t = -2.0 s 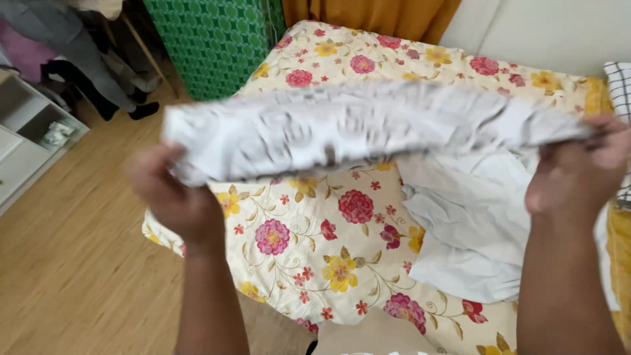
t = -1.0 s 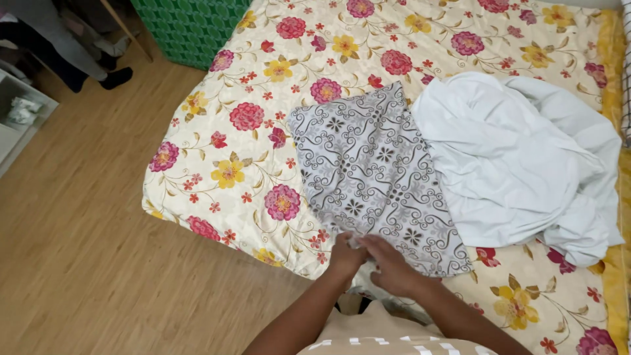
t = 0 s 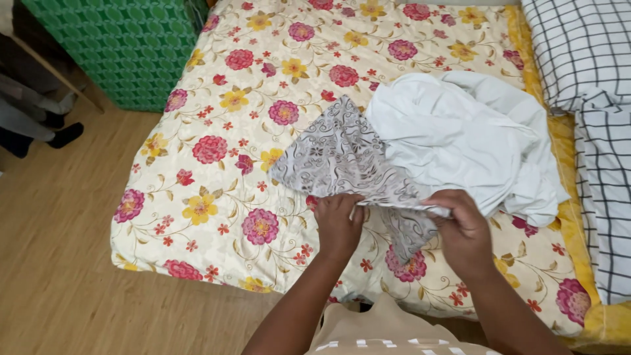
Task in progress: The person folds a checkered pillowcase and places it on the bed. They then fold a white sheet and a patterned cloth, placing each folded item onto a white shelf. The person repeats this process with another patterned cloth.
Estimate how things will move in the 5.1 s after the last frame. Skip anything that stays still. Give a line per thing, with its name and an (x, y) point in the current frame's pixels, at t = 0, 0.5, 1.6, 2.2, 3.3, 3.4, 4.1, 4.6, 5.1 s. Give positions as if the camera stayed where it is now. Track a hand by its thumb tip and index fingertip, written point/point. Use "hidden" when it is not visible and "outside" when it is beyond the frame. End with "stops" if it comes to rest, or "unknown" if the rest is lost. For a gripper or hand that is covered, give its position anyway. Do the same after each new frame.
grey and white scroll-patterned pillowcase: (357, 173) (445, 215) (319, 178) (318, 176) (338, 186) (338, 186) (338, 186) (338, 186) (330, 191)
left hand: (358, 209)/(361, 199) (333, 219)/(330, 215) (252, 243)/(241, 228) (288, 247)/(275, 229) (275, 259)/(275, 259) (273, 261)/(274, 263) (269, 254)/(272, 257) (254, 233)/(256, 235) (237, 242)/(241, 242)
right hand: (432, 215)/(426, 204) (622, 171)/(615, 174) (438, 247)/(436, 233) (404, 240)/(396, 228) (411, 249)/(406, 247) (411, 252)/(407, 250) (380, 274)/(376, 276) (366, 258)/(362, 257) (384, 248)/(383, 248)

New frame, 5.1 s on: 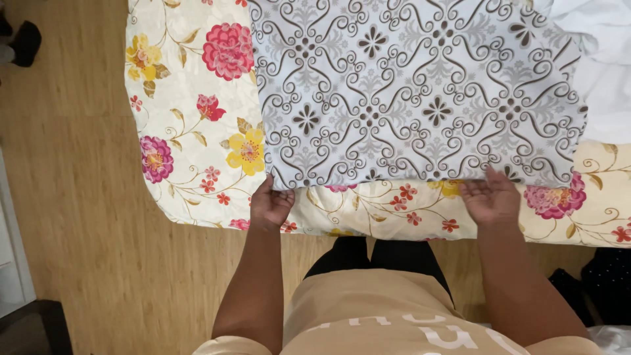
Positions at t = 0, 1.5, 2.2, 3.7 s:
grey and white scroll-patterned pillowcase: (409, 84) outside (409, 100) (413, 74)
left hand: (268, 175)/(274, 173) (233, 105)/(226, 67) (264, 206)/(261, 197) (232, 120)/(232, 121)
right hand: (493, 173)/(490, 172) outside (549, 208)/(556, 195) (608, 101)/(609, 97)

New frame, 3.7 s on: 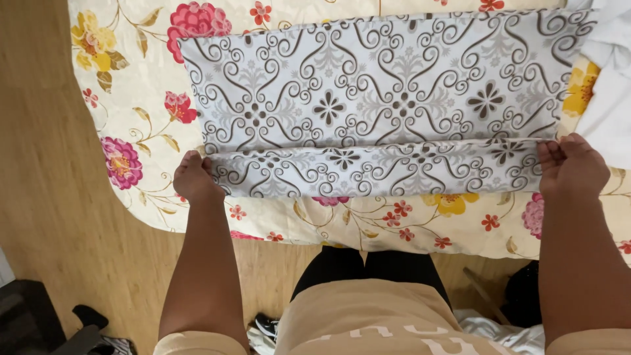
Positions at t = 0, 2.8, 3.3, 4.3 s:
grey and white scroll-patterned pillowcase: (380, 108) (365, 83) (371, 91) (356, 87)
left hand: (195, 153)/(195, 154) (219, 87)/(218, 69) (326, 84)/(325, 61) (262, 63)/(230, 52)
right hand: (567, 140)/(568, 136) (541, 91)/(541, 71) (381, 80)/(378, 63) (495, 77)/(528, 63)

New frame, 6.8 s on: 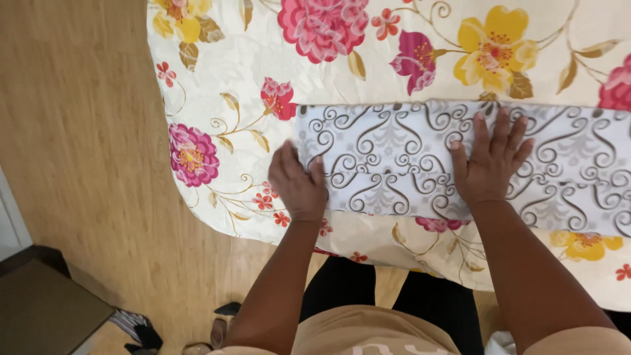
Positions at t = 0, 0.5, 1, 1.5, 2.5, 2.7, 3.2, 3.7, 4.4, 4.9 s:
grey and white scroll-patterned pillowcase: (473, 163) (495, 184) (448, 202) (600, 239) (526, 199) (533, 194) (531, 180) (535, 177) (513, 186) (491, 182)
left hand: (317, 160)/(286, 142) (320, 185)/(310, 181) (257, 183)/(253, 175) (574, 278)/(549, 222) (443, 232)/(438, 219) (449, 227)/(445, 210) (487, 180)/(474, 148) (475, 173)/(466, 145) (530, 266)/(544, 241) (515, 244)/(520, 242)
right hand: (454, 144)/(479, 117) (464, 201)/(477, 174) (502, 244)/(491, 228) (611, 267)/(563, 230) (616, 212)/(622, 197) outside (522, 194)/(536, 162) (619, 168)/(630, 141) (591, 248)/(605, 254) (592, 246)/(594, 245)

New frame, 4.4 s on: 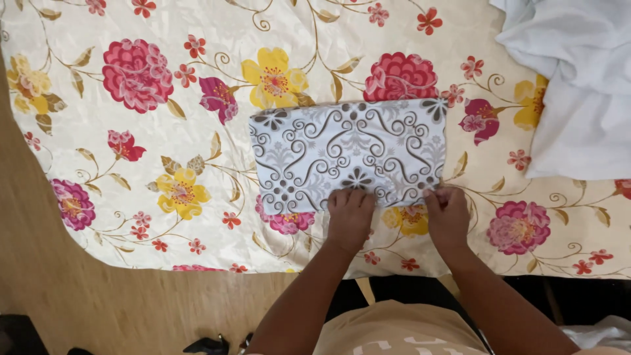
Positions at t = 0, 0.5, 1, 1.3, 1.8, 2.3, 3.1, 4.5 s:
grey and white scroll-patterned pillowcase: (350, 155) (338, 155) (349, 156) (351, 144) (356, 160) (500, 257) hidden hidden
left hand: (371, 222)/(374, 198) (361, 206)/(364, 203) (326, 170)/(321, 147) (290, 129)/(274, 108) (284, 172)/(262, 173) (427, 279)/(415, 268) outside unknown
right hand: (426, 193)/(439, 195) (434, 191)/(436, 190) (391, 151)/(392, 124) (388, 132)/(394, 101) (413, 170)/(414, 141) (415, 335)/(455, 262) unknown

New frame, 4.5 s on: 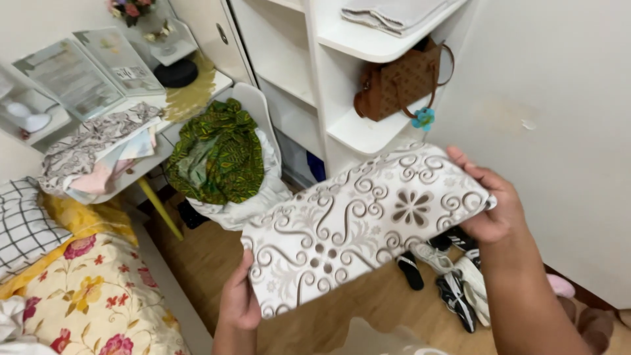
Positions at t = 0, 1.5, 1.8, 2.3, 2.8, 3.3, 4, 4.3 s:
grey and white scroll-patterned pillowcase: (360, 225) (426, 70) (431, 63) outside outside (425, 7) (434, 3) (431, 6)
left hand: (250, 253)/(273, 242) (336, 91)/(335, 82) (338, 88)/(332, 72) (384, 42)/(363, 26) (385, 14)/(385, 18) (401, 15)/(371, 16) (443, 4)/outside (443, 3)/outside
right hand: (471, 170)/(447, 154) (559, 51)/(542, 42) (531, 26)/(517, 21) outside outside outside outside outside

